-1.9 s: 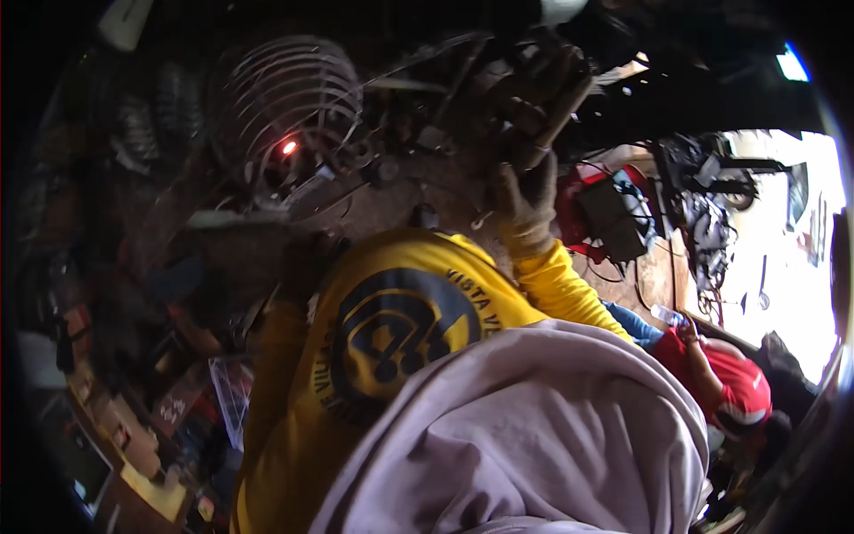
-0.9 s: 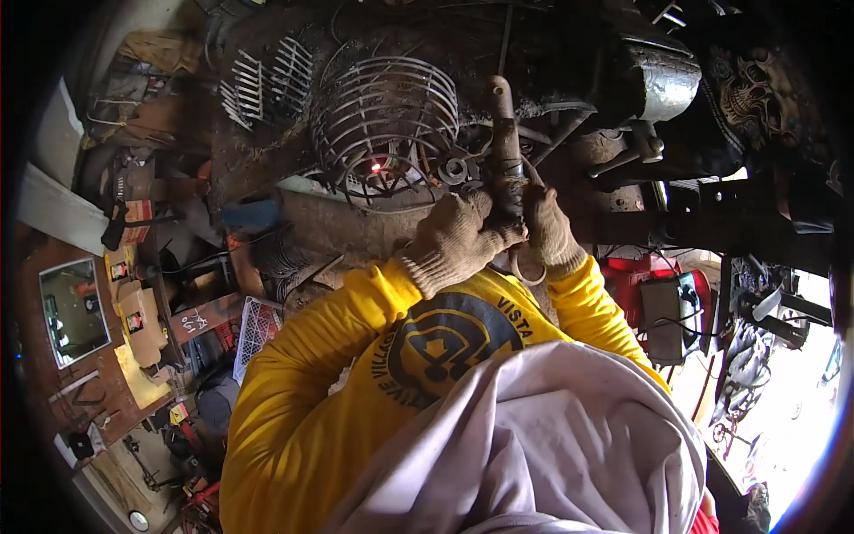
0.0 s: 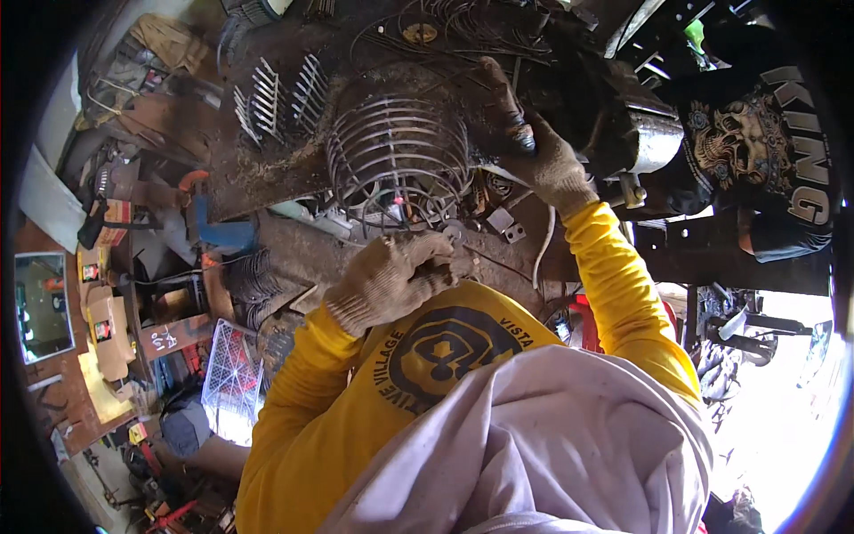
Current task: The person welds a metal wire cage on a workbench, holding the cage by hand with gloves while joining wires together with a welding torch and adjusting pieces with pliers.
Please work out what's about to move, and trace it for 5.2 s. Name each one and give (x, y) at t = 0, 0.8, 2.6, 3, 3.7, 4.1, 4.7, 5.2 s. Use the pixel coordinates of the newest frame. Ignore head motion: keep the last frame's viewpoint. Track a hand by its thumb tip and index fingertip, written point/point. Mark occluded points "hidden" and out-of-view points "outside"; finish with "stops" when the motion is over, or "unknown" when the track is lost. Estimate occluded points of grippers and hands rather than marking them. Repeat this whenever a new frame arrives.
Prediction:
metal welding electrode holder: (507, 113) (489, 71) (529, 318) (539, 324) (564, 352) (562, 337) (543, 307) (522, 295)
thin gray welding rod: hidden hidden hidden hidden hidden hidden outside (188, 207)
left hand: (440, 278)/(444, 254) outside (352, 115)/(352, 100) (507, 1)/outside outside outside unknown
right hand: (500, 159)/(524, 113) (476, 131)/(525, 81) (506, 337)/(522, 325) (521, 344)/(536, 335) (561, 363)/(573, 371) (559, 357)/(573, 364) (523, 330)/(541, 317) (503, 332)/(522, 302)

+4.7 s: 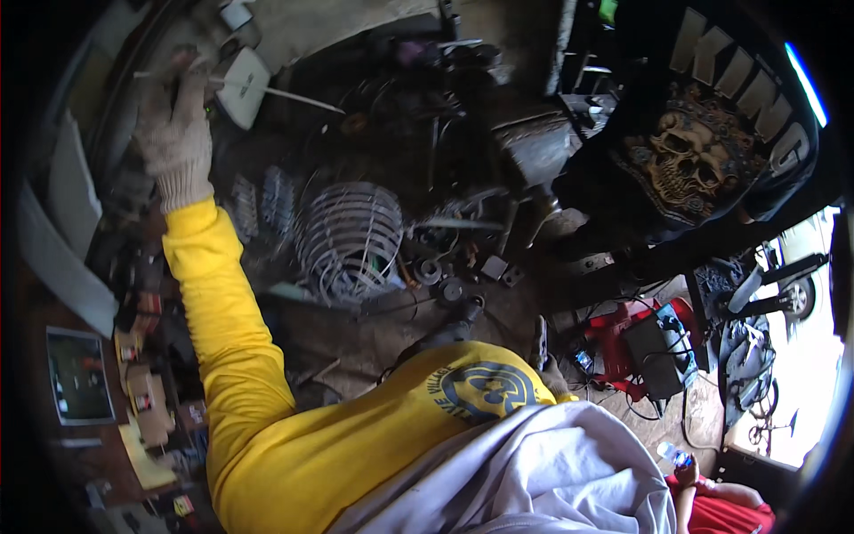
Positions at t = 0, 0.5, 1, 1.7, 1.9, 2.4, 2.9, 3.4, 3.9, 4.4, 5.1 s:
metal welding electrode holder: (540, 344) (507, 338) (473, 357) (440, 368) (422, 378) (415, 380) (419, 378) (420, 377) (415, 377) (405, 371) (402, 373)
thin gray welding rod: (240, 87) (203, 302) (238, 294) (343, 332) (352, 326) (338, 328) (328, 330) (327, 330) (324, 331) (312, 336) (337, 333)
left hand: (197, 67)/(189, 54) (170, 306)/(158, 292) (244, 343)/(247, 336) (295, 349)/(300, 333) (290, 343)/(300, 325) (287, 337)/(294, 323) (279, 334)/(282, 321) (275, 333)/(285, 318) (277, 337)/(273, 318) (295, 340)/(297, 320) (315, 338)/(331, 322)
right hand: (522, 370)/(543, 354) (493, 376)/(512, 344) (452, 396)/(474, 358) (414, 422)/(435, 370) (401, 434)/(416, 383) (396, 441)/(412, 386) (399, 436)/(426, 369) (398, 435)/(417, 384) (396, 437)/(413, 386) (386, 431)/(413, 368) (382, 435)/(409, 368)

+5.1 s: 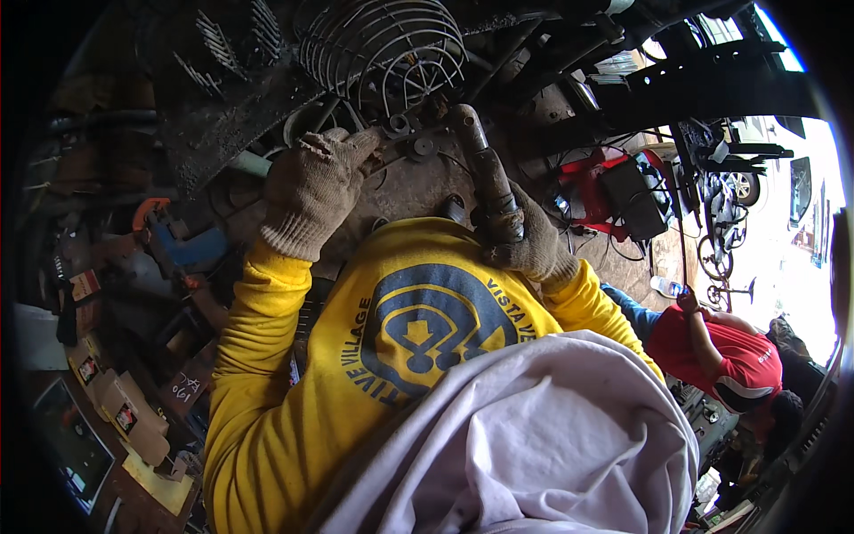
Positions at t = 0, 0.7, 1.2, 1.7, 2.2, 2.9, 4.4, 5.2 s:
metal welding electrode holder: (487, 174) (482, 173) (478, 164) (487, 163) (484, 175) (472, 174) (492, 169) (473, 140)
thin gray welding rod: (384, 143) (383, 139) (381, 132) (391, 137) (400, 141) hidden hidden (369, 120)
left hand: (346, 164)/(376, 127) (346, 157)/(366, 131) (351, 151)/(366, 118) (360, 167)/(383, 134) (364, 157)/(380, 130) (354, 129)/(382, 103) (386, 176)/(407, 135) (361, 126)/(374, 94)
right hand: (487, 262)/(481, 175) (482, 255)/(478, 181) (481, 251)/(475, 170) (486, 245)/(485, 166) (478, 258)/(487, 177) (466, 248)/(485, 177) (489, 248)/(495, 167) (485, 203)/(526, 98)

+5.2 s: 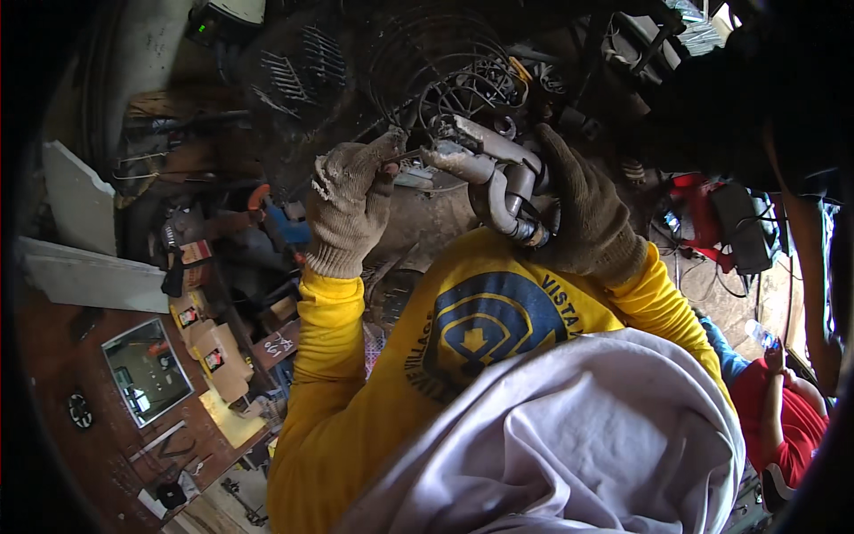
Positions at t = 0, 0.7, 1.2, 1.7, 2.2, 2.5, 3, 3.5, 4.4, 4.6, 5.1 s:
metal welding electrode holder: (496, 174) (482, 182) (480, 177) (485, 165) (497, 150) (525, 155) (555, 153) (540, 173) (520, 181) stops
thin gray welding rod: (398, 159) (362, 156) (261, 153) (312, 138) (338, 119) (356, 100) (382, 113) (370, 122) (411, 145) (413, 144) (407, 136)
left hand: (392, 164)/(398, 135) (344, 159)/(367, 130) (333, 145)/(350, 110) (341, 134)/(362, 100) (372, 125)/(375, 90) (387, 110)/(370, 70) (348, 131)/(342, 119) (325, 129)/(326, 113) (405, 151)/(412, 127) (409, 150)/(417, 127) (406, 145)/(415, 119)
right hand: (518, 235)/(546, 125) (504, 249)/(518, 142) (506, 247)/(516, 142) (509, 238)/(522, 133) (514, 227)/(533, 126) (531, 234)/(542, 134) (555, 248)/(571, 129) (549, 256)/(563, 143) (542, 246)/(560, 151) stops

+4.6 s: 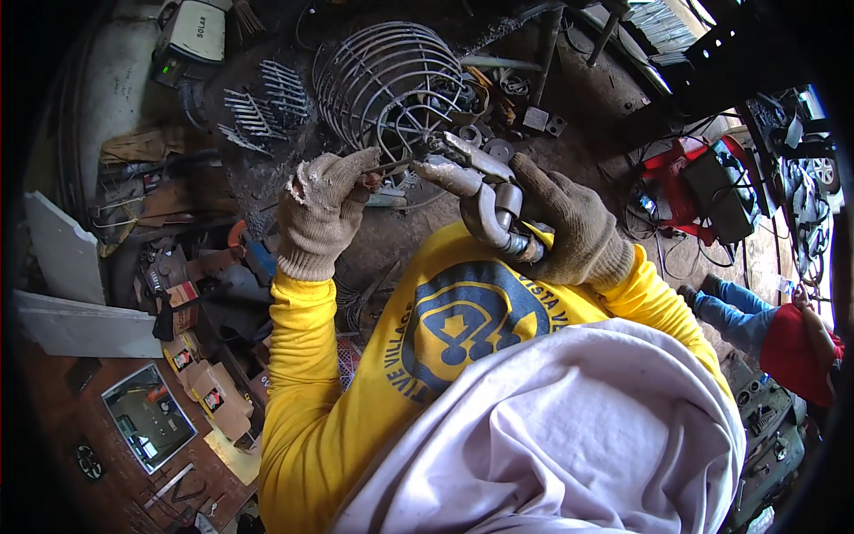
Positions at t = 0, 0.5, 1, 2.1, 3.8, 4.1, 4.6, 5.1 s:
metal welding electrode holder: (483, 191) (481, 188) (479, 187) (478, 183) (510, 148) (514, 143) (518, 157) (523, 148)
thin gray welding rod: (374, 170) (367, 163) (332, 162) (327, 161) (389, 113) (399, 105) (394, 129) (399, 114)
left hand: (371, 176)/(376, 152) (368, 171)/(373, 145) (354, 162)/(368, 130) (360, 164)/(366, 133) (351, 150)/(351, 146) (364, 150)/(365, 148) (350, 167)/(346, 155) (349, 156)/(356, 159)
right hand: (514, 252)/(514, 159) (512, 253)/(510, 153) (512, 254)/(505, 157) (510, 250)/(502, 152) (527, 240)/(524, 127) (527, 238)/(527, 128) (540, 248)/(534, 135) (532, 241)/(532, 132)

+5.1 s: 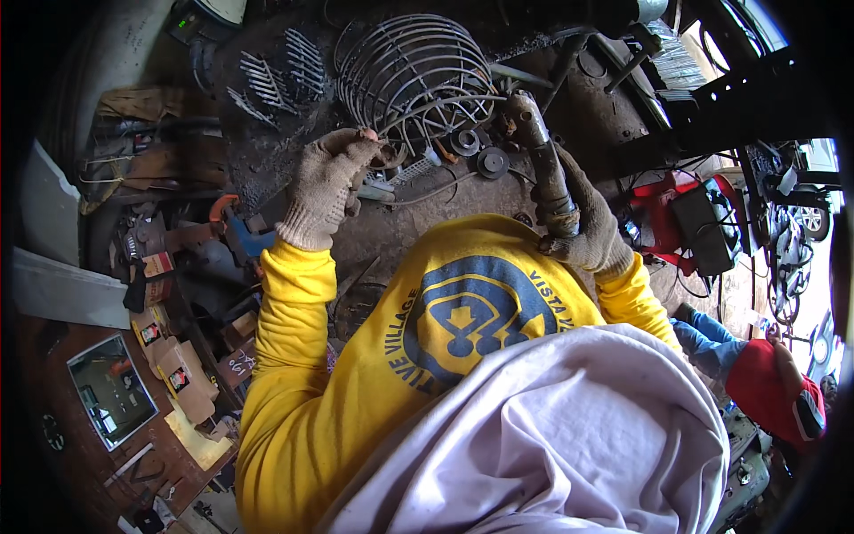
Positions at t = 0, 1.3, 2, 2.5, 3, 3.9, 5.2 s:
metal welding electrode holder: (543, 160) (646, 135) (639, 77) (635, 64) (616, 45) (614, 32) outside
thin gray welding rod: (430, 105) (573, 16) outside outside outside outside hidden
left hand: (371, 139)/(376, 144) (434, 214)/(425, 198) (515, 139)/(500, 136) (487, 99)/(472, 98) (479, 100)/(463, 101) (467, 100)/(465, 101) (355, 17)/(349, 16)
right hand: (540, 250)/(551, 147) (629, 200)/(645, 123) (651, 135)/(620, 82) (635, 124)/(621, 69) (632, 110)/(609, 51) (646, 93)/(601, 40) outside

